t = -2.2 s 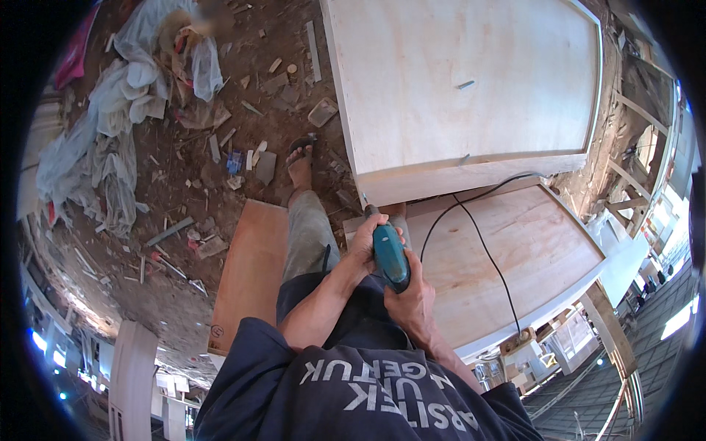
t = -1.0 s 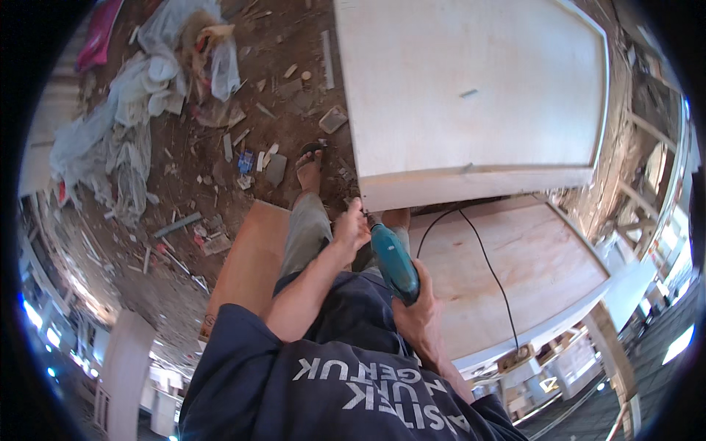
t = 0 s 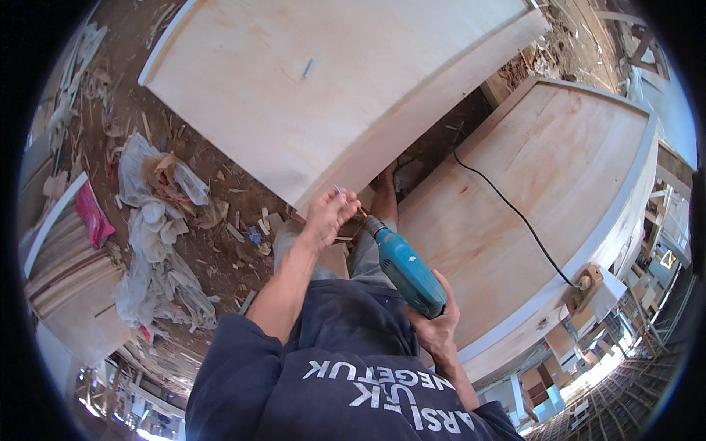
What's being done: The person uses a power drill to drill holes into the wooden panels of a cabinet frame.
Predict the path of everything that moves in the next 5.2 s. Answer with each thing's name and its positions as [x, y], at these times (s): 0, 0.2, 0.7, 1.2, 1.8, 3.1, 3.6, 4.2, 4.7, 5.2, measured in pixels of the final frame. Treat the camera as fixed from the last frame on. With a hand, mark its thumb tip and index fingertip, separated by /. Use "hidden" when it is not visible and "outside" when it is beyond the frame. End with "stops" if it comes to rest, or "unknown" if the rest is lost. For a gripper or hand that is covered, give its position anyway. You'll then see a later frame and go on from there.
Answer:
teal corded power drill: [409, 272] [396, 282] [364, 294] [359, 281] [351, 282] [346, 273] [344, 268] [366, 274] [459, 243] [465, 244]
silver screw: [339, 191] [331, 216] [326, 231] [333, 223] [325, 226] [313, 222] [314, 220] hidden hidden hidden
silver screw: [308, 68] [308, 68] [308, 68] [308, 68] [308, 68] [308, 68] [308, 68] [308, 68] [393, 145] [400, 169]
left hand: [340, 191]/[345, 190] [336, 214]/[344, 213] [338, 230]/[348, 232] [339, 223]/[349, 226] [336, 227]/[348, 233] [340, 238]/[354, 248] [336, 235]/[351, 243] [313, 126]/[303, 126] [383, 155]/[386, 157] [400, 178]/[406, 181]
right hand: [408, 309]/[434, 273] [396, 318]/[420, 281] [376, 324]/[385, 293] [370, 313]/[380, 280] [364, 313]/[370, 280] [354, 301]/[357, 267] [356, 300]/[354, 259] [380, 308]/[391, 271] [454, 281]/[483, 246] [464, 279]/[488, 243]

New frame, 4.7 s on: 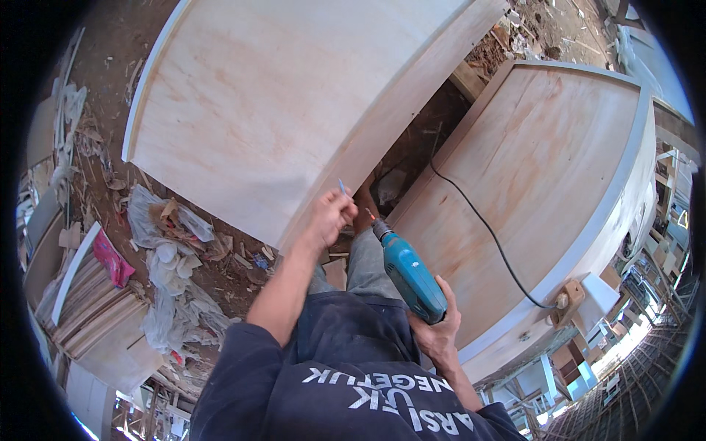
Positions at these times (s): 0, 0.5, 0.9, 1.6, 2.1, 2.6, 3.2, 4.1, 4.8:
teal corded power drill: [413, 277] [419, 276] [394, 272] [378, 259] [374, 258] [373, 255] [371, 249] [352, 271] [294, 336]
silver screw: [342, 187] [352, 210] [352, 210] [344, 204] [324, 204] [325, 201] [327, 198] hidden hidden
left hand: [341, 193]/[345, 193] [359, 213]/[366, 214] [359, 214]/[367, 214] [356, 207]/[366, 211] [363, 219]/[374, 223] [363, 216]/[373, 220] [363, 213]/[370, 216] [338, 205]/[344, 225] [273, 273]/[275, 279]
right hand: [410, 312]/[436, 278] [419, 310]/[443, 273] [404, 304]/[419, 268] [391, 293]/[400, 255] [382, 289]/[387, 248] [380, 283]/[383, 244] [378, 276]/[379, 236] [372, 313]/[362, 278] [326, 369]/[301, 368]

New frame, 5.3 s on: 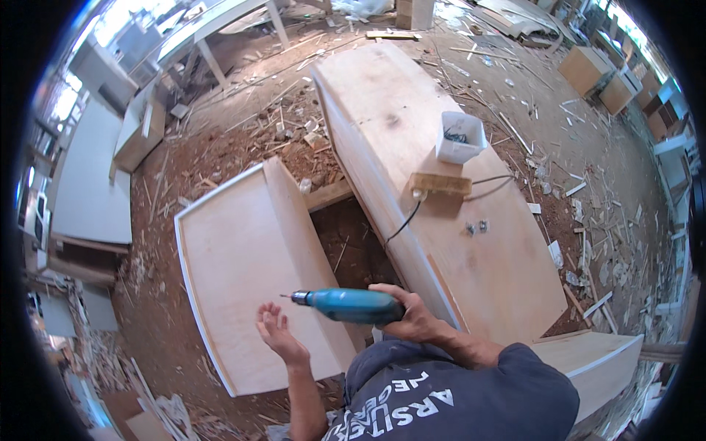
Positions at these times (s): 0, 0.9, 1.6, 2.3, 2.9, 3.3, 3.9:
teal corded power drill: [353, 305] [425, 249] [401, 269] [345, 306] [326, 223] [304, 204] [298, 203]
silver screw: hidden hidden [322, 325] [316, 324] [323, 248] [322, 225] [325, 226]
left hand: [269, 311]/[274, 299] [469, 145]/[469, 142] [312, 324]/[313, 321] [299, 327]/[302, 321] [310, 243]/[313, 237] [311, 220]/[313, 216] [311, 223]/[314, 217]
right hand: [380, 325]/[373, 288] [440, 268]/[439, 249] [422, 288]/[415, 266] [369, 319]/[350, 286] [342, 235]/[332, 205] [316, 210]/[306, 188] [309, 204]/[297, 188]

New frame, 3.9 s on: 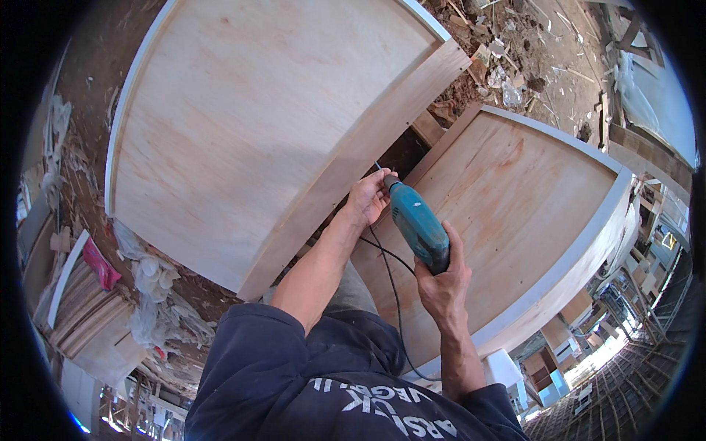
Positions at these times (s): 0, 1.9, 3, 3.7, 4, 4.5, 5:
teal corded power drill: [418, 226] [406, 208] [403, 193] [380, 363] [361, 383] [371, 367] hidden
left hand: [380, 170]/[390, 171] [389, 173]/[408, 184] [377, 164]/[399, 177] [297, 199]/[282, 179] [393, 316]/[396, 287] [508, 346]/[509, 342] [513, 386]/[516, 382]
right hand: [424, 258]/[448, 222] [416, 240]/[425, 190] [418, 222]/[419, 177] [367, 385]/[397, 368] [352, 397]/[379, 386] [366, 403]/[391, 391] [374, 405]/[393, 389]

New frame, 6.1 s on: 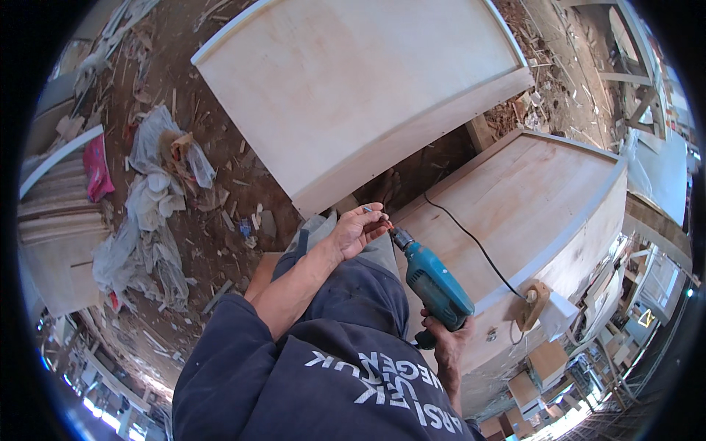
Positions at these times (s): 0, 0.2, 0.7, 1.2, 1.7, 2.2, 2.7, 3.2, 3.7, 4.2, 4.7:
teal corded power drill: [437, 284] [429, 279] [451, 196] [451, 167] [445, 160] [442, 154] [440, 150] [435, 149] [439, 143] [471, 224] [471, 260]
silver screw: [370, 211] [366, 215] [415, 174] [412, 170] [416, 156] [416, 154] [416, 154] [414, 154] [414, 153] hidden hidden
left hand: [377, 212]/[380, 207] [369, 218]/[374, 213] [418, 173]/[424, 175] [415, 163]/[420, 165] [434, 153]/[445, 168] [432, 152]/[439, 166] [431, 151]/[438, 164] [427, 151]/[436, 163] [406, 161]/[409, 176] [381, 171]/[366, 146] [368, 163]/[348, 134]
right hand: [430, 317]/[447, 297] [425, 317]/[447, 288] [443, 239]/[468, 215] [447, 212]/[466, 187] [445, 203]/[460, 174] [444, 201]/[459, 167] [445, 195]/[455, 166] [444, 193]/[452, 163] [449, 195]/[453, 159] [451, 266]/[467, 244] [436, 288]/[458, 266]

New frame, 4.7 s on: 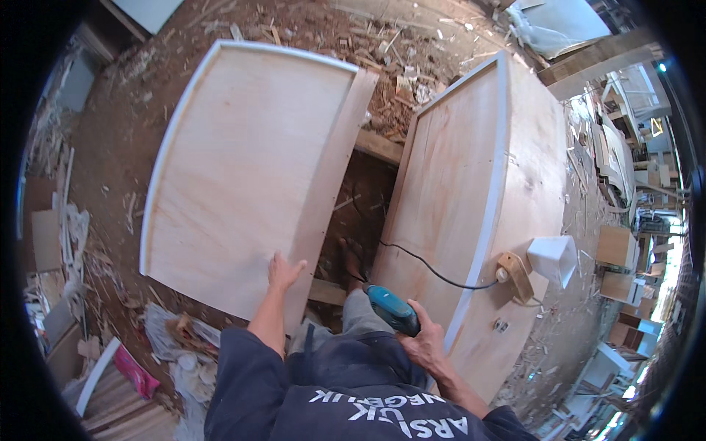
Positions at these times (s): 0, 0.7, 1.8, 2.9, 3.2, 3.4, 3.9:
teal corded power drill: [393, 310] [350, 412] [464, 411] [456, 409] stops
small metal piece: hidden hidden hidden hidden [239, 411] [223, 411] [207, 392]
left hand: [304, 265]/[276, 253] [265, 360]/[259, 360] [265, 346]/[261, 341] [268, 398]/[270, 386] [234, 410]/[239, 404] [218, 408]/[222, 405] [208, 391]/[213, 389]
right hand: [402, 335]/[411, 305] [358, 407]/[373, 384] [450, 409]/[446, 400] [352, 383]/[353, 375] [242, 417]/[239, 408] [226, 412]/[224, 406] [210, 399]/[208, 395]

